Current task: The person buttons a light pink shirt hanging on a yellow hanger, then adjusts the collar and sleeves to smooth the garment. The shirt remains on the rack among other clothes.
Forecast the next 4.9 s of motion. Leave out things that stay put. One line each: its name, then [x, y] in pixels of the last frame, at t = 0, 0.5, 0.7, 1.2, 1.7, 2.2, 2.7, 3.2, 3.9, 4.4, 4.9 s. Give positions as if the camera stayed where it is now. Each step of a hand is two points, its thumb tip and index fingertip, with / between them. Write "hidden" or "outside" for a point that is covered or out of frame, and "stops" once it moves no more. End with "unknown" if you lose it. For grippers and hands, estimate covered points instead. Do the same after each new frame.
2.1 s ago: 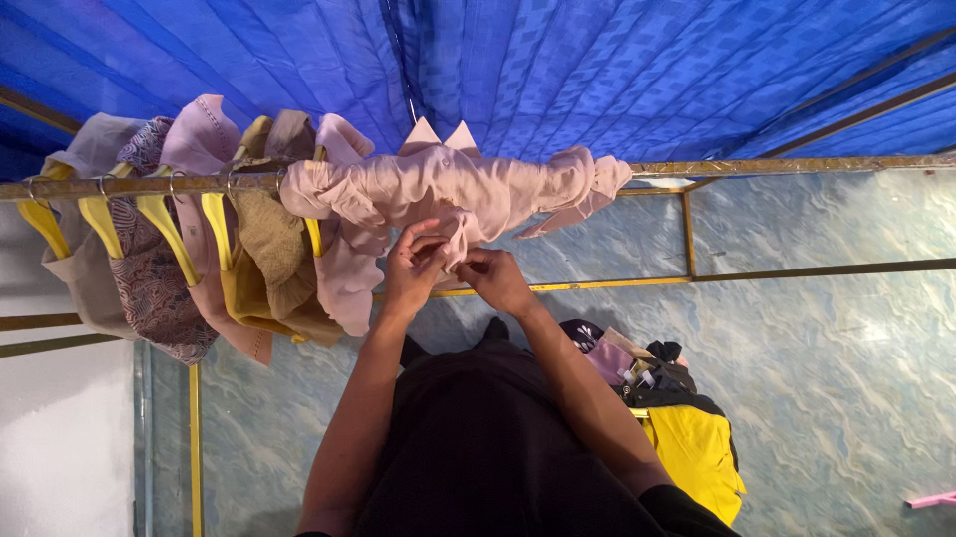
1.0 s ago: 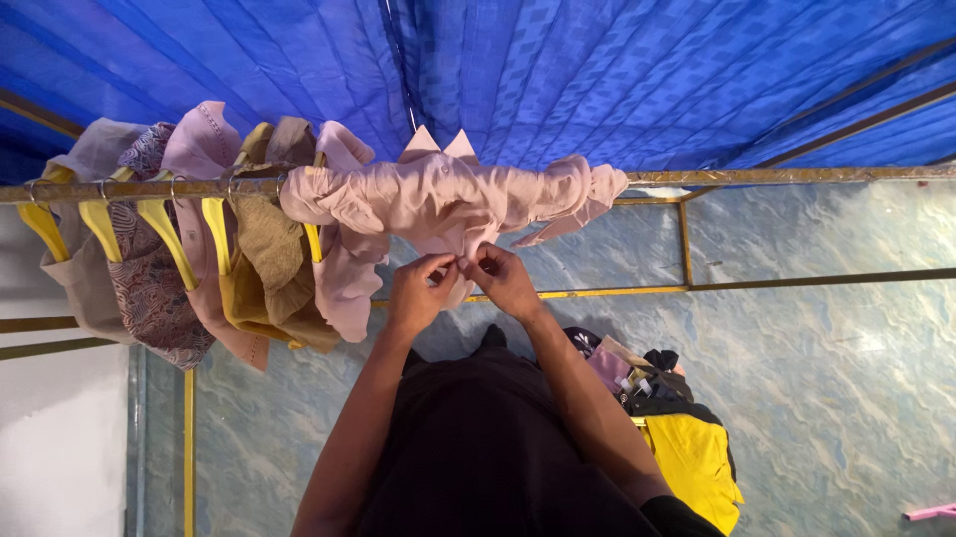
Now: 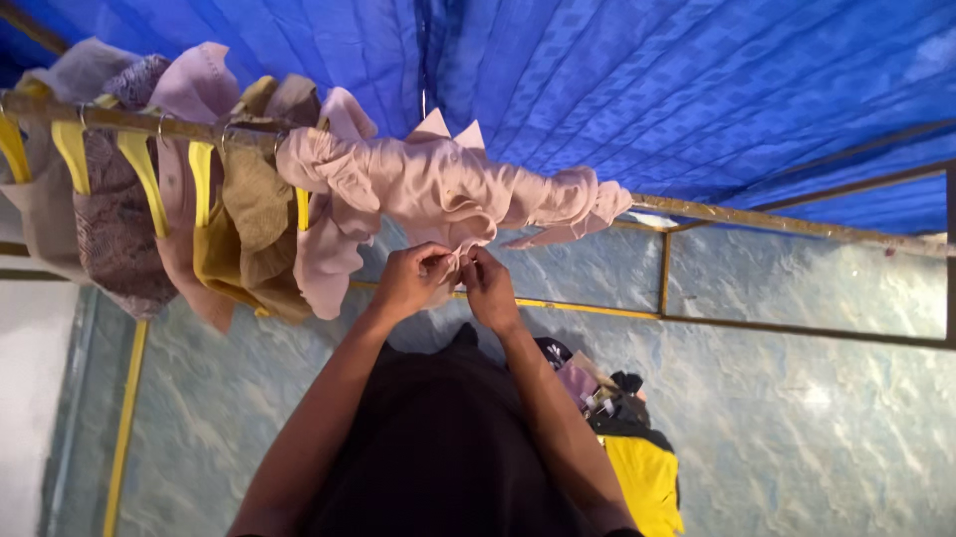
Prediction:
light pink shirt: [453, 194] [452, 193] [451, 193] [452, 193] [451, 192] [448, 195] [450, 196] [463, 195] [442, 198] [431, 205] [438, 194]
right hand: [464, 260]/[458, 264] [457, 266]/[453, 263] [456, 267]/[453, 265] [455, 269]/[452, 264] [450, 277]/[446, 271] [466, 257]/[459, 259] [462, 265]/[454, 261] [459, 279]/[454, 272] [461, 273]/[459, 274] stops

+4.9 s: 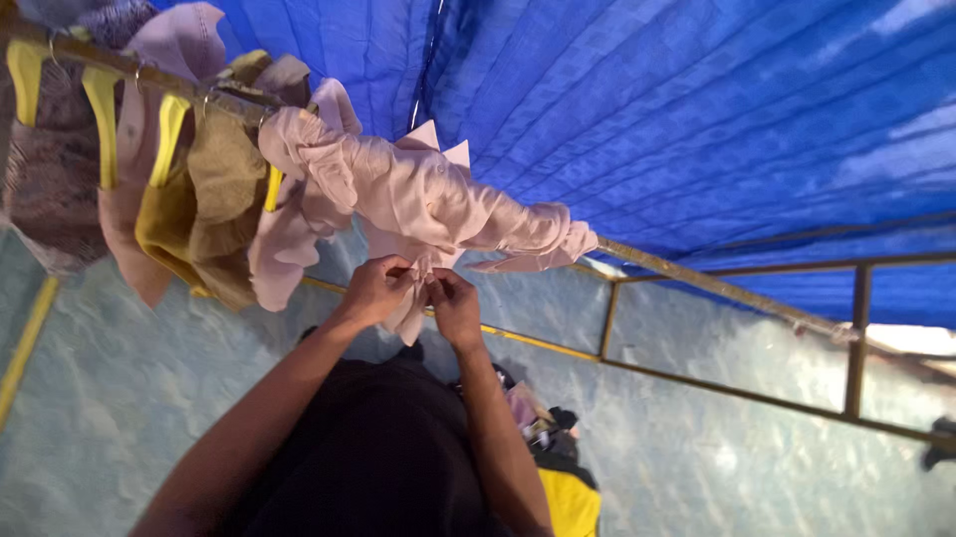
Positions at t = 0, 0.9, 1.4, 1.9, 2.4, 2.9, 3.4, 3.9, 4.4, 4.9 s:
left hand: [415, 276]/[410, 269] [422, 282]/[422, 268] [423, 277]/[422, 266] [414, 277]/[412, 266] [413, 275]/[407, 268] [414, 279]/[410, 277] [414, 282]/[412, 284] [409, 206]/[403, 216] [430, 188]/[426, 205] [414, 239]/[405, 251]
right hand: [429, 280]/[422, 278] [431, 278]/[424, 274] [427, 276]/[426, 277] [420, 283]/[422, 273] [419, 279]/[421, 271] [421, 277]/[419, 277] [421, 286]/[419, 282] [410, 305]/[407, 296] [417, 268]/[416, 260] [437, 226]/[440, 212]

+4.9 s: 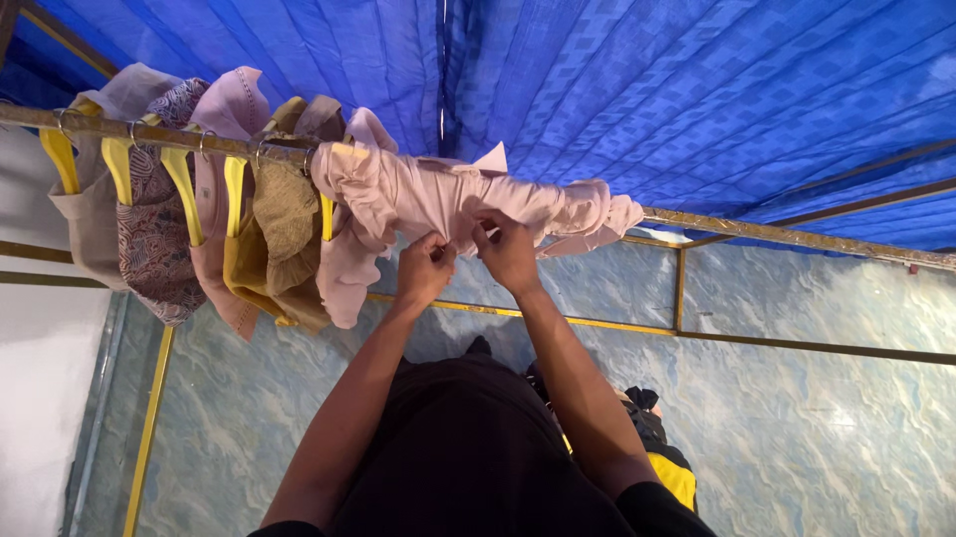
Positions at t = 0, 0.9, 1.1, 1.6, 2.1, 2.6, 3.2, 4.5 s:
left hand: [456, 244]/[450, 258] [449, 254]/[434, 246] [464, 225]/[463, 220] [472, 221]/[475, 220] [470, 212]/[469, 214] [476, 211]/[476, 215] [465, 184]/[469, 211] [459, 209]/[457, 211]
right hand: [475, 229]/[476, 214] [470, 216]/[476, 204] [471, 211]/[474, 207] [484, 214]/[479, 217] [480, 212]/[478, 202] [486, 214]/[488, 206] [472, 217]/[470, 206] [477, 201]/[476, 201]

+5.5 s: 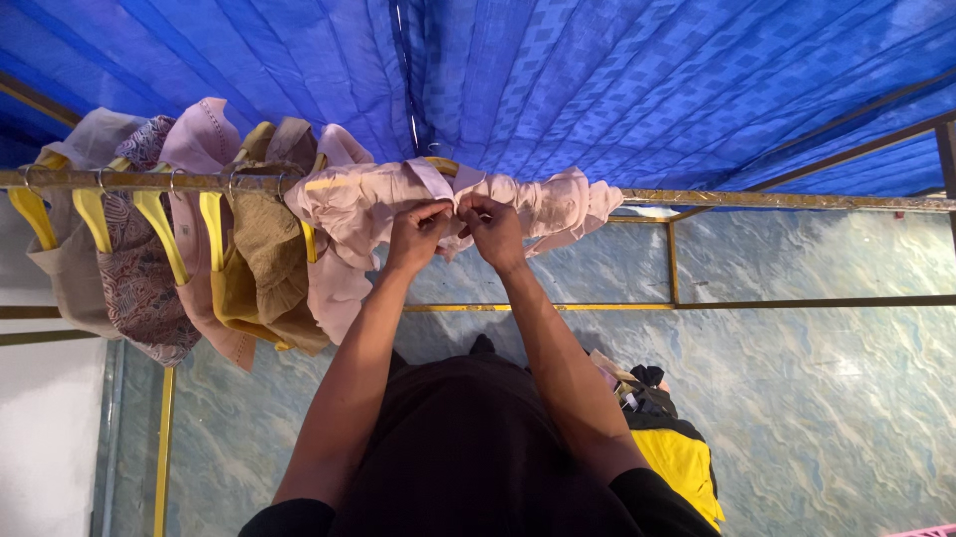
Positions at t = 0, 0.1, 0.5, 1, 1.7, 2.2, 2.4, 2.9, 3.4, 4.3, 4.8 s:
light pink shirt: [453, 201] [452, 202] [451, 200] [452, 202] [454, 203] [451, 203] [452, 202] [454, 205] [464, 225] [483, 242] [535, 244]
yellow hanger: [438, 164] [437, 164] [437, 161] [441, 160] [443, 159] [440, 158] [441, 158] [442, 150] [484, 184] [596, 173] [615, 164]
left hand: [449, 214]/[452, 206] [450, 212]/[454, 206] [453, 212]/[453, 210] [460, 214]/[459, 213] [454, 211]/[452, 211] [456, 216]/[451, 211] [453, 216]/[441, 224] [400, 170]/[379, 165] [411, 209]/[404, 190] [302, 162]/[306, 171] [400, 227]/[400, 219]
right hand: [463, 209]/[458, 208] [462, 210]/[458, 208] [463, 208]/[459, 203] [464, 217]/[461, 199] [464, 211]/[460, 202] [467, 209]/[463, 205] [464, 210]/[458, 212] [462, 216]/[460, 214] [482, 196]/[495, 149] [587, 186]/[609, 146] [606, 179]/[628, 129]

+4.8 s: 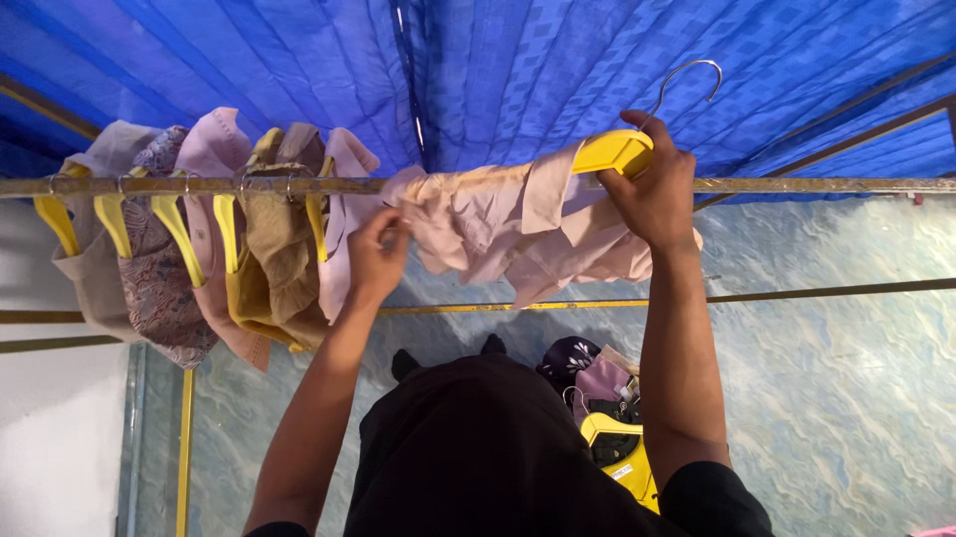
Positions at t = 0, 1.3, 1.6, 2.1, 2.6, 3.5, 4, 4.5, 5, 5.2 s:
light pink shirt: [538, 234] [462, 205] [434, 206] [444, 226] [482, 246] [456, 271] [457, 274] [447, 274] [435, 275] [462, 275]
yellow hanger: [614, 151] [407, 127] [379, 130] [416, 171] [482, 213] [456, 243] [457, 252] [465, 249] [459, 248] [466, 245]
left hand: [406, 223]/[406, 215] [416, 152]/[411, 134] [393, 151]/[365, 138] [426, 188]/[392, 180] [430, 207]/[422, 162] [427, 280]/[418, 281] [426, 261]/[421, 263] [422, 265]/[416, 266] [402, 252]/[394, 254] [406, 283]/[398, 263]
right hand: [605, 165]/[625, 115] [574, 215]/[585, 185] [609, 189]/[601, 186] [597, 201]/[598, 158] [535, 217]/[537, 194] [488, 262]/[489, 231] [472, 245]/[470, 235] [479, 255]/[476, 232] [467, 253]/[469, 237] [473, 250]/[475, 236]

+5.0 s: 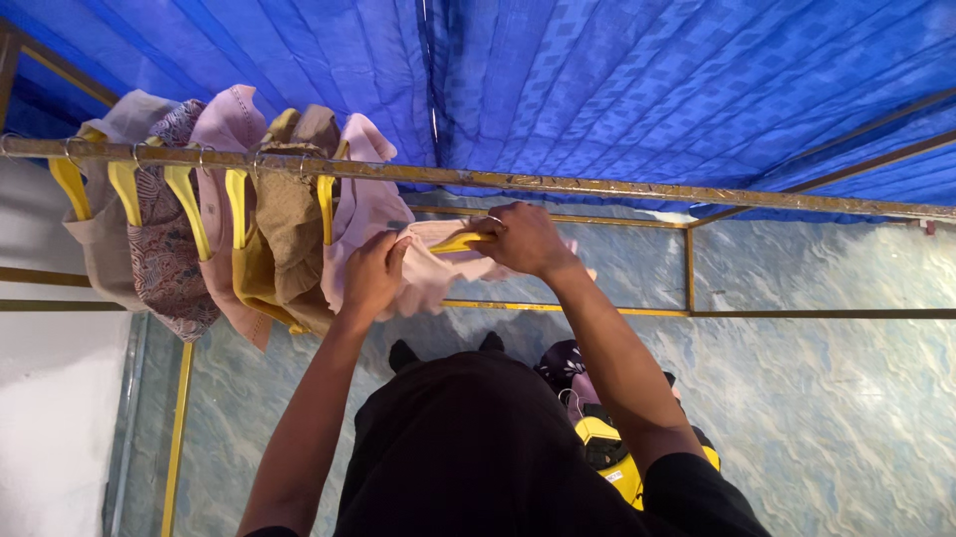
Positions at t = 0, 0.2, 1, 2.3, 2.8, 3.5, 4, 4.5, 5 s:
light pink shirt: [441, 265] [467, 268] [449, 248] [431, 260] [450, 233] [477, 292] [483, 273] [485, 264] [503, 275]
yellow hanger: [466, 240] [474, 238] [482, 245] [410, 222] [421, 202] [481, 256] [517, 233] [526, 250] [528, 245]
left hand: [409, 241]/[401, 242] [411, 272]/[404, 251] [517, 331]/[512, 331] [400, 241]/[389, 219] [423, 226]/[403, 219] [476, 312]/[456, 230] [452, 288]/[442, 265] [393, 223]/[386, 216] [476, 261]/[458, 204]
right hand: [474, 246]/[477, 231] [480, 243]/[483, 230] [476, 225]/[480, 218] [542, 226]/[541, 221] [469, 310]/[463, 302] [472, 261]/[480, 249] [509, 229]/[517, 211] [533, 254]/[535, 251] [537, 252]/[535, 241]

